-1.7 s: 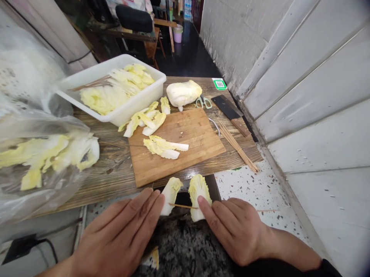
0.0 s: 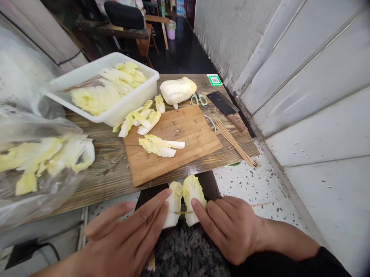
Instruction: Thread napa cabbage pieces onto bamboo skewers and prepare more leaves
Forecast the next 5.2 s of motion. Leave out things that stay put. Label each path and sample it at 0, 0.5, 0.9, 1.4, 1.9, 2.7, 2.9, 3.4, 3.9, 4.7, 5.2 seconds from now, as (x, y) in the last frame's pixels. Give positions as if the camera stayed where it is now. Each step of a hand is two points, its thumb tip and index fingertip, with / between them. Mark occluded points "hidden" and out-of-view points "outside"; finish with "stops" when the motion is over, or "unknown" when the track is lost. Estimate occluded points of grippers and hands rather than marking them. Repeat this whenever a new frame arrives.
bamboo skewer: (191, 212) (192, 212) (183, 195) hidden hidden hidden hidden hidden hidden hidden (189, 192)
broad yellow-tipped cabbage leaf: (194, 198) (192, 195) (197, 183) (190, 162) (191, 164) (194, 169) (196, 171) (203, 162) (187, 173) (188, 175) (200, 182)
white-stemmed cabbage leaf: (173, 205) (179, 207) (185, 192) (193, 153) (194, 155) (196, 160) (202, 161) (207, 156) hidden hidden (188, 189)
narrow cabbage leaf: (158, 149) (158, 149) (158, 149) (158, 149) (158, 149) (158, 149) (158, 149) (167, 149) (151, 158) (145, 173) (149, 175)
long slim cabbage leaf: (166, 142) (166, 142) (166, 142) (166, 142) (166, 142) (166, 142) (166, 142) (178, 134) (160, 149) stops
left hand: (138, 236)/(169, 211) (154, 239)/(179, 214) (168, 198)/(163, 169) (184, 166)/(181, 158) (187, 160)/(183, 161) (186, 167)/(188, 164) (179, 156)/(180, 148) (177, 136)/(179, 138) (149, 146)/(156, 148) (143, 172)/(162, 161) unknown
right hand: (210, 226)/(194, 203) (206, 226)/(190, 203) (213, 195)/(202, 186) (202, 161)/(205, 168) (189, 164)/(197, 168) (200, 179)/(202, 179) (213, 172)/(216, 184) (220, 171)/(212, 162) (207, 176)/(197, 169) (212, 181)/(200, 171) (222, 207)/(206, 187)

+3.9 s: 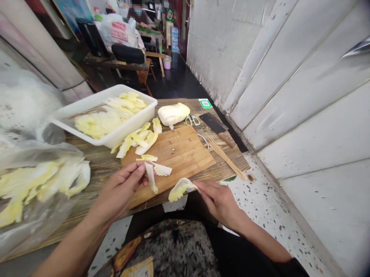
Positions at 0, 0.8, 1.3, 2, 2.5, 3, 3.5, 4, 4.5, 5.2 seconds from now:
bamboo skewer: hidden hidden (185, 207) (178, 213) hidden hidden hidden hidden hidden hidden
broad yellow-tipped cabbage leaf: (182, 189) (184, 191) (194, 197) (194, 199) (194, 173) (189, 179) (184, 194) (182, 201) (187, 196) (188, 203)
white-stemmed cabbage leaf: hidden hidden (184, 204) (183, 209) (196, 164) hidden hidden hidden hidden (177, 209)
narrow cabbage leaf: (150, 176) (143, 192) (148, 193) (155, 196) (157, 168) (167, 156) stops
left hand: (148, 166)/(153, 167) (140, 191)/(159, 179) unknown
right hand: (201, 191)/(191, 184) (206, 195)/(195, 186) (215, 219)/(200, 201) (214, 230)/(198, 209) (208, 174)/(205, 182) (204, 186)/(196, 182) (196, 200)/(188, 194) (198, 207)/(188, 201) (204, 207)/(191, 198) (205, 210)/(194, 202)

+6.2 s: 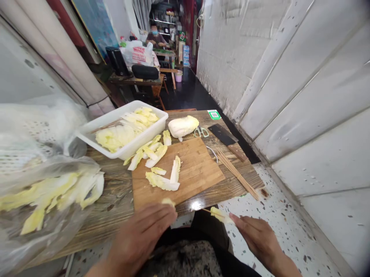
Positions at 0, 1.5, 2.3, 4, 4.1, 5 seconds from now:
bamboo skewer: (214, 214) hidden hidden hidden hidden (182, 232)
broad yellow-tipped cabbage leaf: (220, 215) (216, 204) (200, 156) (223, 196) (222, 198) (193, 221)
white-stemmed cabbage leaf: (169, 204) (175, 167) stops
large pale cabbage leaf: (157, 156) (143, 159) (124, 209) (160, 172) stops
small yellow cabbage leaf: (150, 152) hidden hidden hidden hidden (157, 216)
left hand: (164, 224)/(178, 214) (133, 164)/(135, 159) (114, 211)/(116, 202) unknown
right hand: (240, 225)/(228, 213) (231, 211)/(224, 202) (206, 164)/(203, 158) (234, 204)/(226, 198) (236, 207)/(227, 200) (215, 241)/(200, 221)

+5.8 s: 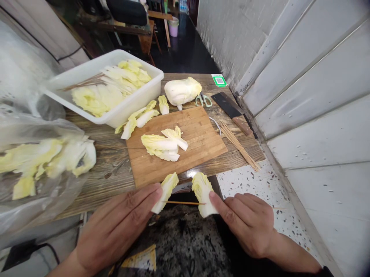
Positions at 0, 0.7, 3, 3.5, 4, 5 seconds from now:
bamboo skewer: (194, 203) (197, 206) (198, 220) (197, 219) (194, 211) (197, 218)
broad yellow-tipped cabbage leaf: (204, 194) (207, 196) (206, 209) (204, 208) (202, 202) (204, 207)
small yellow cabbage leaf: (165, 192) (166, 193) hidden hidden hidden (169, 211)
left hand: (145, 213)/(161, 194) (139, 220)/(160, 201) unknown
right hand: (228, 213)/(212, 194) (231, 216)/(214, 196) (231, 230)/(213, 209) (227, 228)/(210, 208) (222, 221)/(207, 202) (225, 229)/(208, 208)

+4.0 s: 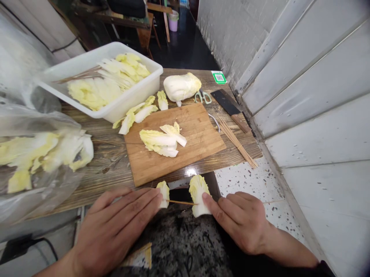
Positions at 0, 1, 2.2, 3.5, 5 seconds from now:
bamboo skewer: (192, 204) (195, 211) (191, 209) hidden hidden
broad yellow-tipped cabbage leaf: (200, 195) (202, 201) (197, 199) (193, 173) (186, 167)
small yellow cabbage leaf: hidden (168, 204) (169, 203) (188, 170) (184, 160)
right hand: (220, 214)/(205, 196) (222, 222)/(206, 202) (215, 218)/(201, 199) (207, 171)/(204, 178) (200, 168)/(207, 182)

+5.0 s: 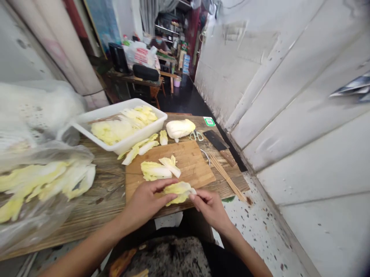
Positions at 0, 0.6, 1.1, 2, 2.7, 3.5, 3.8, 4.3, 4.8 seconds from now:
bamboo skewer: hidden hidden hidden hidden (185, 204) (183, 222) (184, 222) (185, 220) (184, 219)
broad yellow-tipped cabbage leaf: (179, 194) (190, 196) (194, 196) (196, 197) (197, 205) (196, 214) (198, 215) (197, 214) (195, 213)
small yellow cabbage leaf: (178, 187) (189, 188) (194, 188) (196, 189) (191, 201) (186, 214) (187, 214) (187, 213) (185, 211)
wide white cabbage leaf: (148, 147) (148, 147) (153, 143) (159, 137) (165, 200) (161, 205) (164, 204) stops
left hand: (178, 194)/(179, 180) (133, 163)/(131, 157) (153, 153)/(151, 146) (156, 139)/(153, 135) (147, 209)/(163, 193) (135, 224)/(154, 205) (141, 222)/(161, 204) (143, 219)/(161, 203) (139, 222)/(158, 206)
right hand: (191, 194)/(197, 208) (200, 196)/(197, 200) (205, 196)/(200, 200) (207, 198)/(205, 207) (211, 215)/(203, 201) (212, 232)/(200, 216) (213, 233)/(201, 216) (212, 231)/(200, 214) (209, 229)/(198, 213)

